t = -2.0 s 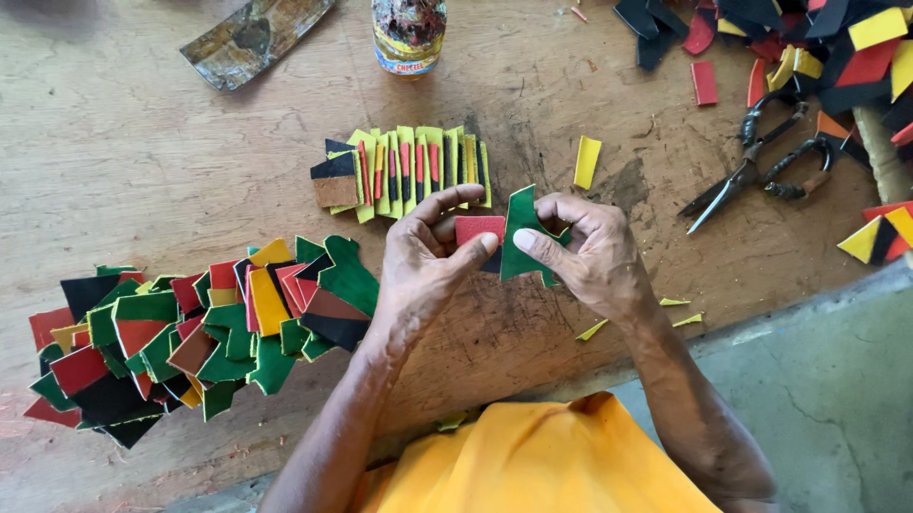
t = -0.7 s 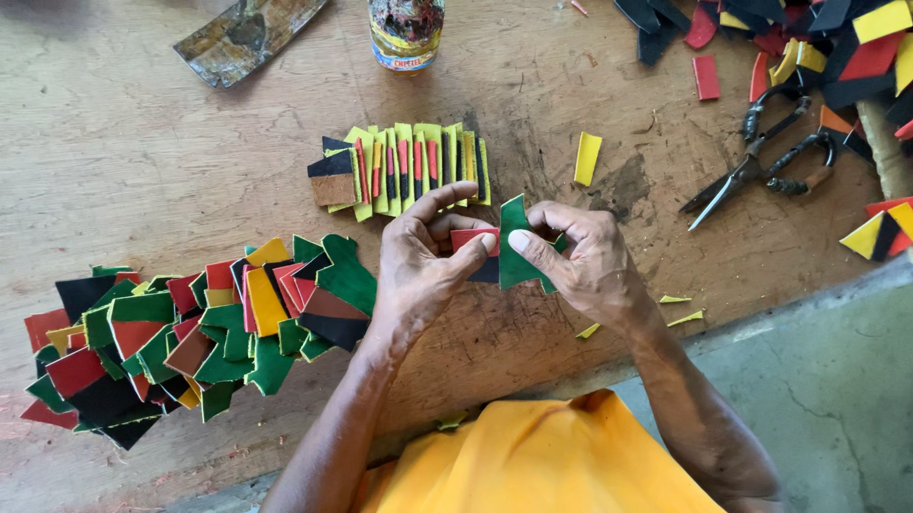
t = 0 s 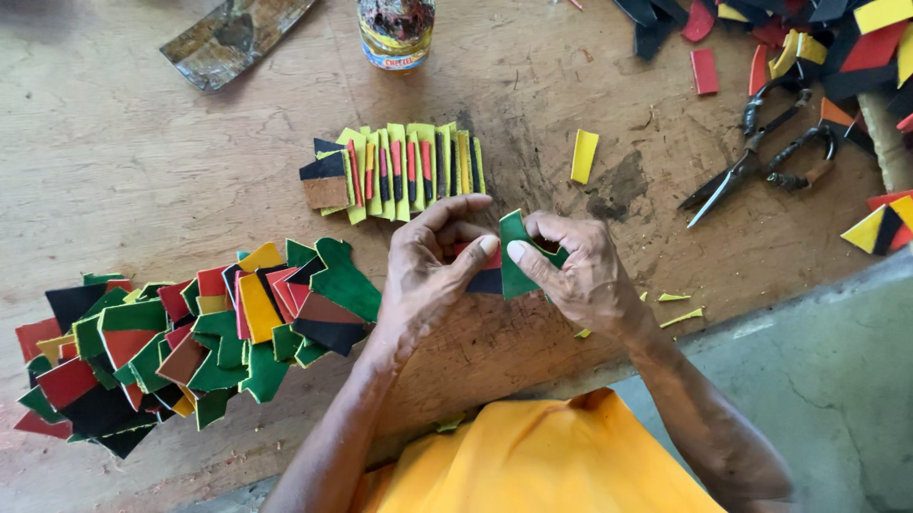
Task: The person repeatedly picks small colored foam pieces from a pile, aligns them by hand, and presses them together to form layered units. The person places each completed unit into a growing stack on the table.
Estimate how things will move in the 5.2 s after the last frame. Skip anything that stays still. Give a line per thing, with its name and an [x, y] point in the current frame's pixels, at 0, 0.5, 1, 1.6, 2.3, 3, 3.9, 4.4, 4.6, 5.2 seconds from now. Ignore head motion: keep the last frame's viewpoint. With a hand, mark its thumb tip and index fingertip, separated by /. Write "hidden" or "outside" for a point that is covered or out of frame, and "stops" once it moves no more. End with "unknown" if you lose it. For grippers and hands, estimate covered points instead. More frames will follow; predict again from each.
red and black rectangular foam piece: [485, 266] [478, 275] [504, 263] [506, 251] [493, 259] [494, 248] [503, 266] [492, 287] [374, 296] [345, 289]
irregular green foam piece: [524, 258] [523, 273] [535, 254] [538, 232] [513, 227] [529, 235] [529, 281] [526, 281] [383, 321] [369, 310]
small yellow foam strip: [583, 155] [583, 155] [583, 155] [531, 256] [505, 243] [517, 281] [508, 239] [568, 210] [591, 208] [591, 208]
left hand: [491, 242]/[487, 201] [501, 259]/[497, 226] [502, 262]/[503, 225] [501, 283]/[495, 256] [495, 286]/[489, 266] [491, 280]/[485, 252] [484, 289]/[471, 211] [487, 293]/[485, 262] [374, 292]/[393, 260] [344, 288]/[342, 231]
right hand: [508, 248]/[523, 252] [517, 268]/[510, 263] [589, 181]/[605, 172] [528, 257]/[547, 261] [508, 239]/[525, 251] [518, 283]/[539, 295] [524, 250]/[525, 246] [578, 200]/[602, 200] [508, 273]/[511, 258] [405, 337]/[391, 307]

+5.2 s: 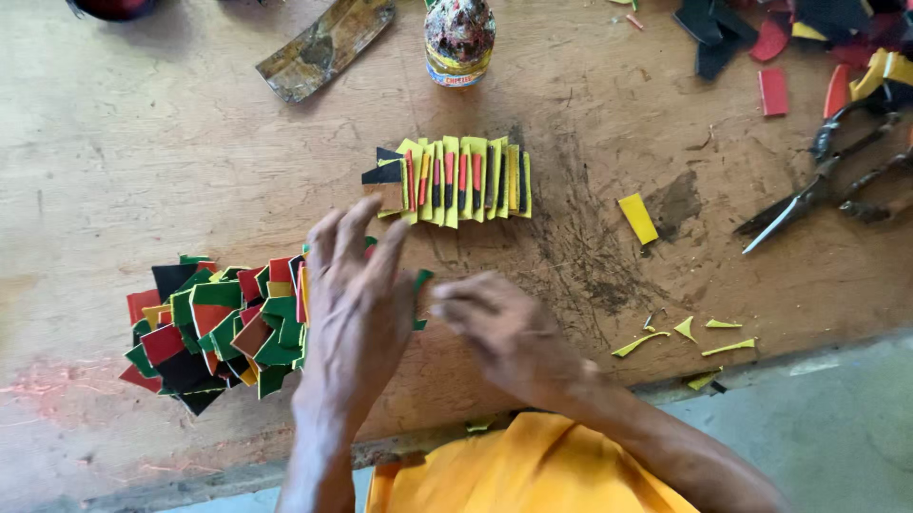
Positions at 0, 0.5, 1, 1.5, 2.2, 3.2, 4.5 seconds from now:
red and black rectangular foam piece: [400, 275] [379, 266] stops
red and black tapered foam piece: hidden [529, 183] [565, 197] [616, 167] [539, 252] [517, 238] [518, 237]
green trapezoid foam piece: hidden hidden [582, 188] [635, 173] [592, 247] [560, 236] [559, 232]
left hand: [398, 275]/[400, 224] [523, 231]/[502, 157] [512, 221]/[525, 158] [549, 229]/[531, 151] [519, 245]/[513, 212] [518, 245]/[517, 211] [527, 256]/[521, 213]
right hand: [448, 326]/[438, 296] [535, 211]/[533, 183] [593, 208]/[586, 188] [648, 200]/[654, 189] [597, 245]/[617, 238] [571, 244]/[574, 220] [569, 241]/[577, 218]

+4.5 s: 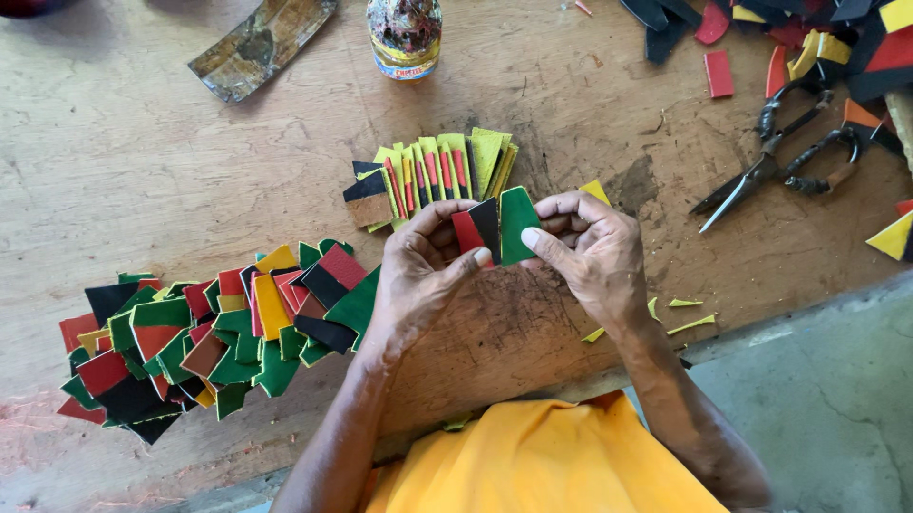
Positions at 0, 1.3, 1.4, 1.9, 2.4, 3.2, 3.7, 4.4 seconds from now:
left hand: [488, 252]/[479, 208] [495, 251]/[470, 187] [496, 251]/[471, 188] [496, 255]/[470, 189] [498, 255]/[467, 185] [494, 250]/[463, 185] [497, 251]/[489, 208] [487, 239]/[490, 210]
right hand: [529, 234]/[536, 210] [517, 242]/[531, 215] [516, 242]/[532, 217] [520, 244]/[530, 213] [520, 245]/[527, 213] [511, 247]/[519, 221] [523, 246]/[521, 225] [517, 240]/[514, 221]

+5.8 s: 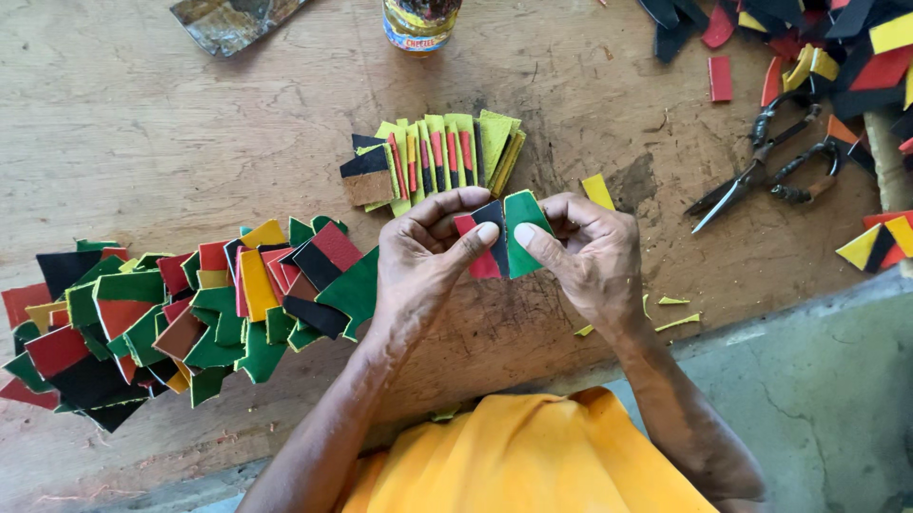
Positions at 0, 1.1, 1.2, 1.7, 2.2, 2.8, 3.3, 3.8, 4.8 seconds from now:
small yellow foam strip: [598, 192] [598, 192] [598, 192] [598, 192] [598, 192] [598, 192] [598, 192] [598, 192] [610, 213]
red and black tapered foam piece: [484, 241] [493, 256] [491, 262] [493, 266] [496, 280] [498, 256] [489, 241] [486, 236] [515, 257]
green trapezoid foam piece: [528, 234] [539, 247] [534, 252] [533, 258] [529, 269] [541, 247] [532, 234] [528, 227] [551, 256]
left hand: [491, 232]/[483, 195] [504, 251]/[496, 208] [502, 249]/[493, 208] [493, 238]/[486, 203] [498, 247]/[494, 223] [503, 252]/[496, 216] [509, 256]/[502, 212] [509, 258]/[492, 202] [511, 282]/[507, 249]
right hand: [523, 232]/[526, 220] [529, 230]/[527, 219] [529, 228]/[528, 219] [523, 233]/[525, 223] [518, 242]/[518, 234] [528, 227]/[525, 213] [532, 252]/[525, 245] [532, 255]/[530, 240] [588, 225]/[610, 210]

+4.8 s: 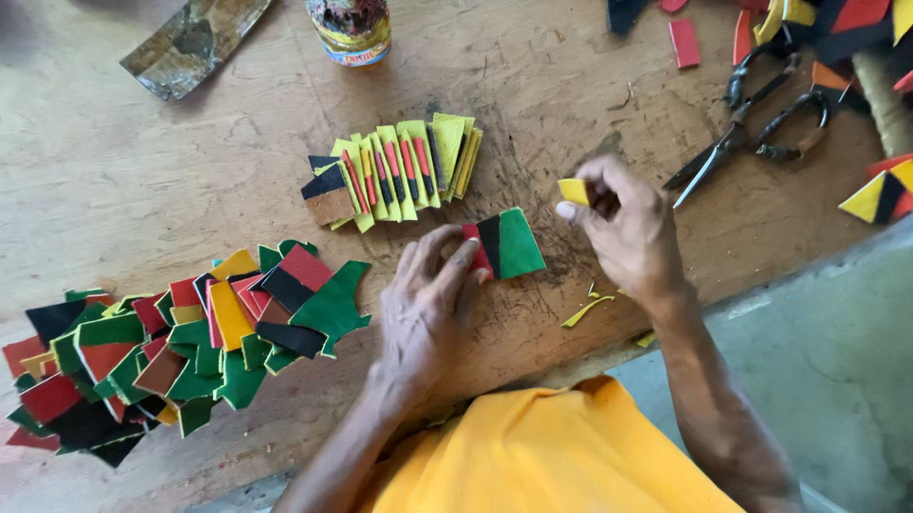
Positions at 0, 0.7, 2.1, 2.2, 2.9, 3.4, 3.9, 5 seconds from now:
small yellow foam strip: [573, 191] [486, 256] [482, 245] [465, 216] [479, 254] [550, 201] [539, 210] [560, 195]
red and black tapered foam piece: [484, 248] [485, 241] [480, 233] [475, 244] [475, 230] [483, 248] [431, 281] [285, 273]
green trapezoid foam piece: [519, 242] [518, 229] [513, 212] [513, 212] [509, 212] [518, 241] [445, 313] [304, 310]
left hand: [483, 273]/[474, 241] [475, 273]/[478, 238] [470, 272]/[474, 251] [470, 282]/[475, 260] [464, 271]/[465, 247] [498, 281]/[460, 221] [419, 296]/[430, 256] [435, 219]/[428, 130]
right hand: [559, 206]/[579, 188] [490, 228]/[512, 243] [484, 229]/[507, 238] [490, 235]/[507, 243] [484, 243]/[499, 251] [546, 205]/[576, 206] [540, 213]/[558, 204] [472, 186]/[490, 149]

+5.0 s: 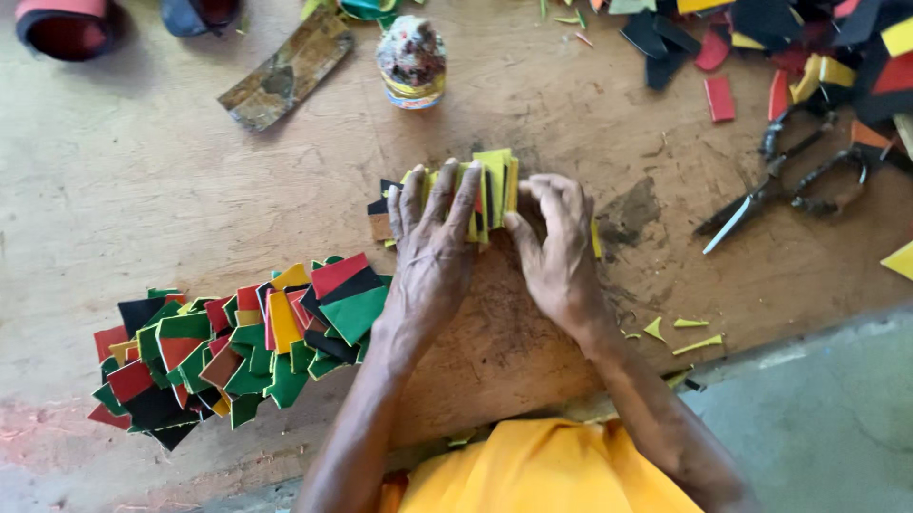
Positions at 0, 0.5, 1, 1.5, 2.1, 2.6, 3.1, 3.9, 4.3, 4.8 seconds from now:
black and yellow foam piece: hidden [505, 219] [582, 172] [498, 236] [513, 247] [480, 231] [480, 252] stops
green rectangular foam piece: hidden hidden [597, 146] [510, 277] [527, 292] [575, 254] [536, 253] stops
left hand: [476, 243]/[475, 165] [494, 241]/[504, 183] [518, 270]/[497, 178] [493, 254]/[497, 211] [493, 243]/[491, 204] [483, 237]/[464, 209] [496, 250]/[488, 222] [501, 251]/[497, 225] stops
right hand: [511, 216]/[529, 184] [514, 233]/[514, 200] [616, 191]/[625, 170] [530, 269]/[520, 244] [546, 288]/[546, 278] [568, 270]/[580, 233] [541, 251]/[543, 224] [536, 252]/[540, 226] [559, 222]/[535, 221] [536, 241]/[536, 222]

